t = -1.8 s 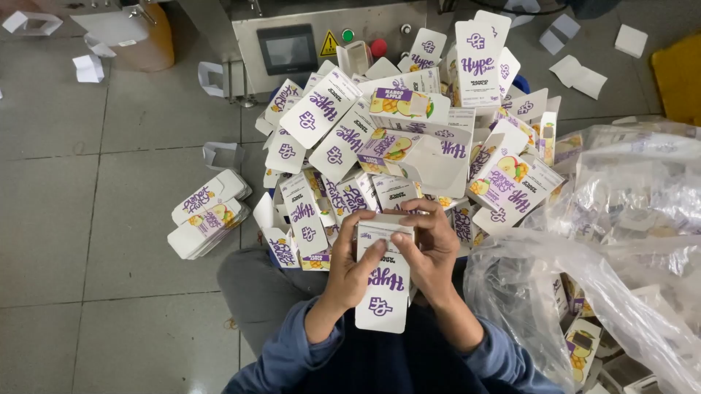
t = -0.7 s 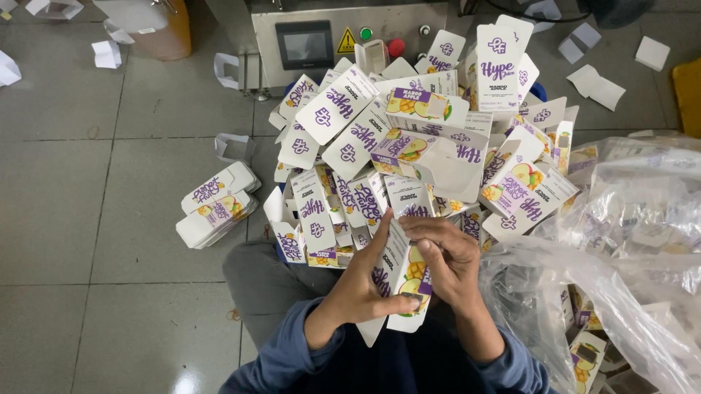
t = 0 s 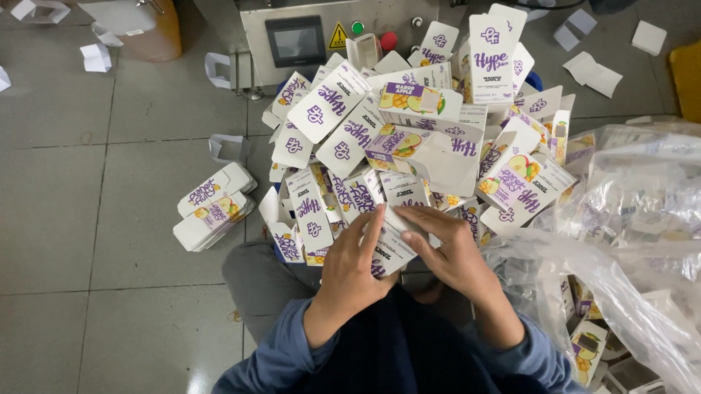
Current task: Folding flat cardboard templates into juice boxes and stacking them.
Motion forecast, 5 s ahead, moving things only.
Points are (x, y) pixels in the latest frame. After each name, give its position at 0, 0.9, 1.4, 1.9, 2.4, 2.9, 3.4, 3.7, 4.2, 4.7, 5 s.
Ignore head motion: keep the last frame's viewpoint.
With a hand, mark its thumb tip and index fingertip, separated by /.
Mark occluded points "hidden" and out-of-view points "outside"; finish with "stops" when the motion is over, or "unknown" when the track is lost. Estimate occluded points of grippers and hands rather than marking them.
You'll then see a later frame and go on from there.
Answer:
white and purple juice carton: (389, 243) (389, 244) (392, 245) (391, 243) (395, 245) (394, 240) (459, 249) outside (589, 124) (569, 132) (570, 130)
left hand: (398, 265)/(381, 202) (398, 266)/(377, 203) (405, 269)/(382, 210) (406, 265)/(377, 208) (404, 272)/(381, 207) (409, 267)/(367, 196) (406, 302)/(356, 210) (298, 263)/(294, 251) (280, 270)/(288, 280) (295, 271)/(293, 275) (293, 269)/(294, 273)
right hand: (402, 229)/(391, 210) (410, 224)/(394, 206) (409, 224)/(402, 207) (408, 234)/(398, 208) (392, 246)/(393, 208) (414, 248)/(418, 225) (493, 229)/(517, 191) outside (604, 98)/(632, 77) (584, 107)/(591, 106) (577, 102)/(583, 114)

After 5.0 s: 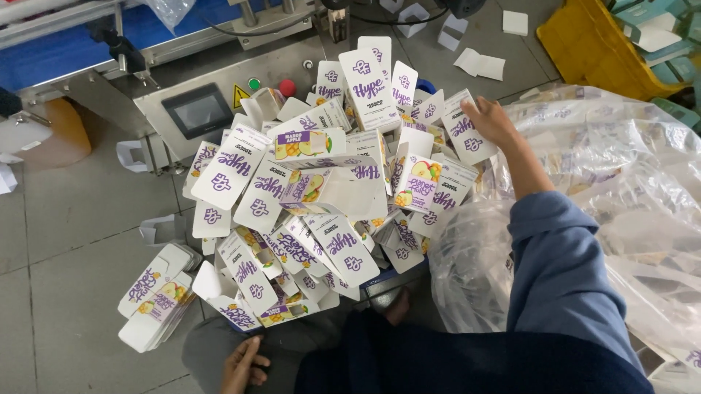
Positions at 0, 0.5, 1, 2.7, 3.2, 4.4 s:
white and purple juice carton: (466, 128) (461, 123) (462, 104) (360, 86) stops
open-flapped fruit-print juice carton: (226, 302) (226, 302) (226, 302) (226, 302) (213, 300) (186, 315)
left hand: (258, 335)/(263, 338) (257, 335)/(263, 337) (256, 334)/(263, 337) (175, 309)/(170, 308) (242, 311)/(226, 307) (192, 316)/(135, 302)
right hand: (461, 103)/(472, 110) (459, 112)/(458, 100) (465, 99)/(474, 79) (415, 164)/(418, 158) (420, 219)/(421, 211) (435, 244)/(436, 234)

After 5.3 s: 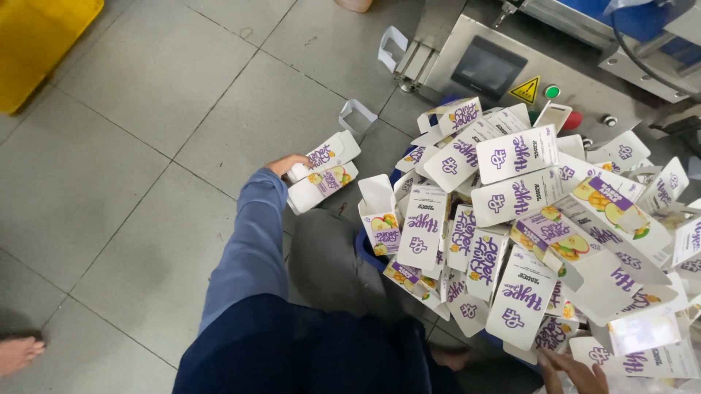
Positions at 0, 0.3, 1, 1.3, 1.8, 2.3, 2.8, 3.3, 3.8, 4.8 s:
stack of flat carton templates: (322, 172) (328, 167) (430, 265) (450, 277) (445, 279) (448, 276) (462, 309) (430, 325) (411, 313) (357, 204)
thin rubber band: hidden hidden (395, 250) (418, 270) (448, 292) (450, 286) (430, 285) (468, 323) (455, 310) (344, 346)
left hand: (313, 166)/(313, 174) (320, 168)/(307, 152) (381, 282)/(380, 227) (405, 298)/(399, 233) (399, 294)/(404, 234) (405, 291)/(407, 235) (400, 309)/(411, 251) (371, 316)/(413, 263) (349, 306)/(387, 282) (327, 236)/(343, 198)
right hand: (538, 363)/(546, 349) (529, 354)/(539, 340) (448, 294)/(456, 289) (460, 296)/(464, 297) (500, 324)/(498, 330) (501, 331)/(497, 325) (467, 337)/(464, 334) (509, 353)/(531, 355) (506, 352)/(508, 356) (356, 368)/(365, 370)

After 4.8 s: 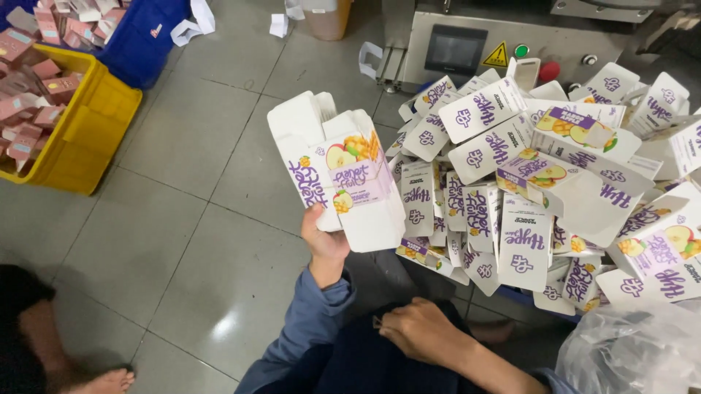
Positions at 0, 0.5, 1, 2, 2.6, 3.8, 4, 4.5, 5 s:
stack of flat carton templates: (337, 172) (407, 216) (446, 249) (257, 204) (326, 149) (352, 140) (353, 136) (362, 152) (362, 152)
thin rubber band: (377, 323) hidden hidden (277, 140) stops
left hand: (321, 206)/(332, 175) (340, 228)/(374, 202) (360, 254)/(391, 231) (252, 222)/(266, 215) (318, 164)/(328, 163) (354, 174)/(326, 148) (356, 168)/(325, 146) (351, 159)/(326, 146) (362, 172)/(330, 130)
right hand: (380, 329)/(390, 331) (425, 245)/(426, 234) (488, 206)/(490, 215) (370, 107)/(368, 90) (502, 259)/(496, 238) (468, 301)/(461, 277) (464, 303)/(459, 279) (464, 307)/(458, 283) (463, 298)/(460, 275)

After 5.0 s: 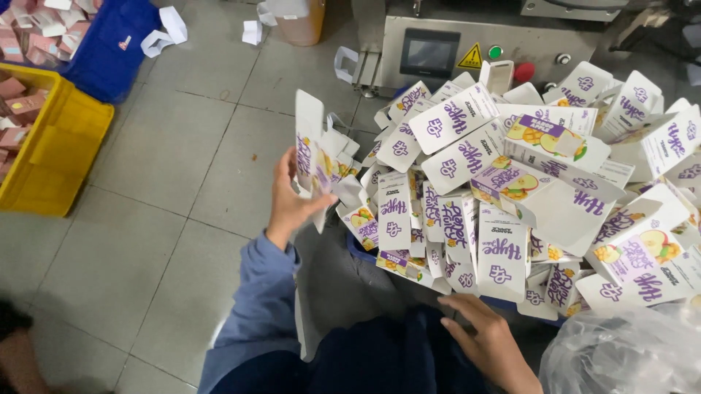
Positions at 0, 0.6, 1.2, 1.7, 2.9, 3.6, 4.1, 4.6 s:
white and purple juice carton: (314, 162) (462, 233) (456, 236) (434, 229) (489, 272) (456, 288) (460, 281) (458, 279)
left hand: (336, 196)/(300, 153) (460, 271)/(422, 217) (451, 265)/(435, 215) (450, 262)/(438, 240) (456, 294)/(444, 232) (444, 272)/(450, 260) (457, 302)/(450, 241) (462, 319)/(446, 258)
right hand: (443, 323)/(440, 298) (460, 259)/(480, 236) (470, 257)/(474, 259) (506, 278)/(535, 254) (500, 291)/(535, 225) (480, 282)/(488, 278) (473, 270)/(490, 277) (458, 291)/(533, 249)

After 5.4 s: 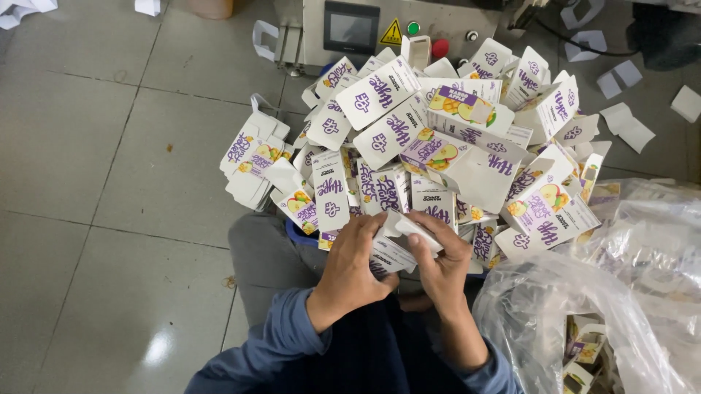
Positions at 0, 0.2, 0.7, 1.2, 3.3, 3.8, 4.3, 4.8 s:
white and purple juice carton: (396, 245) (394, 239) (391, 241) (412, 280) (561, 103) stops
white and purple juice carton: hidden hidden hidden hidden (204, 127) (381, 242) (379, 238) (377, 212)
left hand: (393, 269)/(385, 211) (390, 267)/(382, 204) (388, 271)/(375, 212) (402, 322)/(403, 250) (229, 148)/(216, 141) (363, 277)/(389, 226) (400, 286)/(384, 203) (385, 229)/(382, 210)
right hand: (408, 236)/(410, 216) (408, 233)/(395, 215) (380, 254)/(388, 228) (417, 300)/(427, 246) unknown

